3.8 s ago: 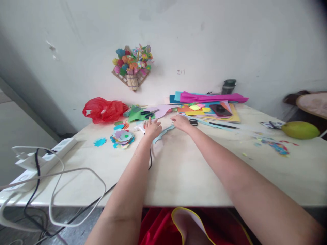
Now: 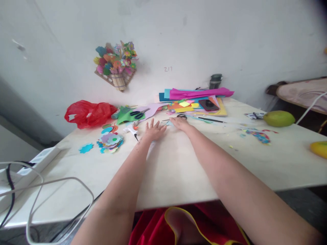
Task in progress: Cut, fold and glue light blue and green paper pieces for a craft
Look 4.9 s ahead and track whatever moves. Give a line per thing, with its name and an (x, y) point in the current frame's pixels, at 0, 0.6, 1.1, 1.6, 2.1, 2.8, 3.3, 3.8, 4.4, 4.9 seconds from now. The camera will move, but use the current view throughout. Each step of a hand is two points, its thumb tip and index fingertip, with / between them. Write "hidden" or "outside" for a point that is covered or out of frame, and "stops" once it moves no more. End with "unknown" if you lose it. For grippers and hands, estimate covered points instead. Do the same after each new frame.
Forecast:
light blue scalloped paper strip: (166, 125) (158, 134) (155, 136) (154, 137) (154, 138) (153, 138) (155, 138) (154, 138) (159, 139) (159, 138)
left hand: (164, 130)/(164, 127) (161, 127)/(160, 125) (150, 124)/(150, 126) (151, 131)/(147, 133) (155, 133)/(149, 132) (153, 135)/(148, 130) (153, 136)/(148, 130) (149, 135)/(146, 129) (152, 138)/(150, 137) (151, 134)/(150, 134)
right hand: (170, 118)/(170, 121) (168, 118)/(167, 119) (162, 125)/(158, 125) (159, 134)/(155, 134) (158, 133)/(155, 126) (156, 134)/(152, 132) (156, 131)/(154, 132) (156, 132)/(154, 134) (165, 130)/(162, 131) (162, 128)/(161, 128)

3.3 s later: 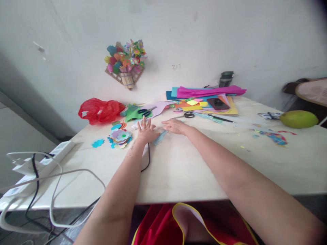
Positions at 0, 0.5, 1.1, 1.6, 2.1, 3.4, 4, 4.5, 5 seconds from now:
left hand: (160, 133)/(155, 127) (156, 133)/(153, 127) (159, 135)/(157, 134) (158, 132)/(157, 132) (162, 134)/(157, 126) (155, 134)/(156, 134) (157, 130)/(154, 129) (160, 131)/(155, 127) (161, 132)/(153, 124)
right hand: (164, 128)/(161, 130) (163, 130)/(161, 132) (172, 128)/(169, 129) (170, 126)/(168, 126) (168, 135)/(161, 134) (164, 133)/(163, 136) (164, 131)/(162, 132) (167, 133)/(163, 134) (169, 133)/(162, 133)

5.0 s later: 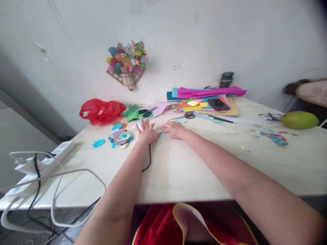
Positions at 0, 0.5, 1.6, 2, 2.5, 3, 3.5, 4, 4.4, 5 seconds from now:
light blue scalloped paper strip: (162, 135) (162, 134) (163, 133) (163, 133) (164, 133) (163, 131) (161, 128) (162, 129) (162, 125) (161, 114)
left hand: (161, 132)/(154, 124) (159, 133)/(154, 125) (160, 132)/(156, 124) (161, 130)/(157, 122) (160, 130)/(156, 123) (157, 132)/(153, 123) (152, 119)/(154, 124) (161, 128)/(161, 131) (162, 123)/(162, 125) (156, 122)/(156, 122)
right hand: (169, 133)/(163, 134) (169, 132)/(162, 132) (171, 130)/(162, 130) (169, 132)/(162, 133) (170, 130)/(166, 130) (169, 126)/(165, 126) (169, 125)/(164, 123) (170, 123)/(164, 120) (178, 113)/(178, 115) (171, 120)/(169, 120)

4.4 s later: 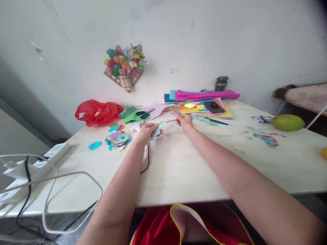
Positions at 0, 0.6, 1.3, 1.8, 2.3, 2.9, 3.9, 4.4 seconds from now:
light blue scalloped paper strip: (159, 127) (159, 116) (168, 125) (170, 128) (171, 129) (169, 131) (170, 133) (170, 136)
left hand: (160, 125)/(159, 127) (154, 123)/(154, 124) (169, 127)/(166, 130) (170, 131)/(167, 133) (172, 133)/(169, 135) (170, 130)/(168, 134) (173, 133)/(170, 136) (173, 135)/(170, 136)
right hand: (176, 115)/(176, 117) (168, 121)/(166, 122) (164, 123)/(167, 124) (167, 121)/(169, 123) (170, 119)/(172, 121) (165, 120)/(167, 124) (170, 117)/(171, 120) (173, 117)/(175, 117)

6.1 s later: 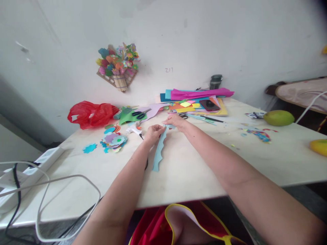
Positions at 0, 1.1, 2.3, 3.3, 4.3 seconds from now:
light blue scalloped paper strip: (160, 144) (160, 146) (171, 133) (170, 130) (169, 120)
left hand: (167, 127)/(163, 131) (166, 125)/(164, 130) (172, 137)/(169, 138) (170, 136)/(167, 141) (169, 134)/(166, 137)
right hand: (161, 123)/(166, 123) (161, 123)/(165, 124) (173, 111)/(175, 115) (175, 109)/(178, 113) (163, 118)/(167, 120)

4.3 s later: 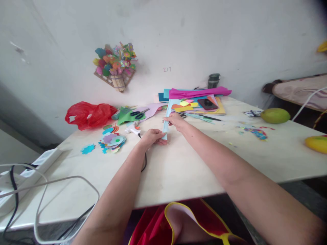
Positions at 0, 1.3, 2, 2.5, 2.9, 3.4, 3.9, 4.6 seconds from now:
light blue scalloped paper strip: (167, 119) (166, 119) (166, 121) (152, 124) (141, 122) (148, 128) (149, 128) (151, 128)
left hand: (167, 133)/(165, 137) (165, 130)/(163, 136) (160, 126)/(159, 128) (149, 120)/(148, 125) (138, 117)/(140, 122) (150, 121)/(150, 126) (150, 123)/(151, 126) (151, 123)/(153, 122)
right hand: (162, 118)/(165, 120) (161, 119)/(165, 121) (162, 122)/(163, 123) (157, 133)/(159, 133) (170, 125)/(174, 126) (166, 122)/(170, 122) (165, 121)/(167, 124) (165, 123)/(165, 123)

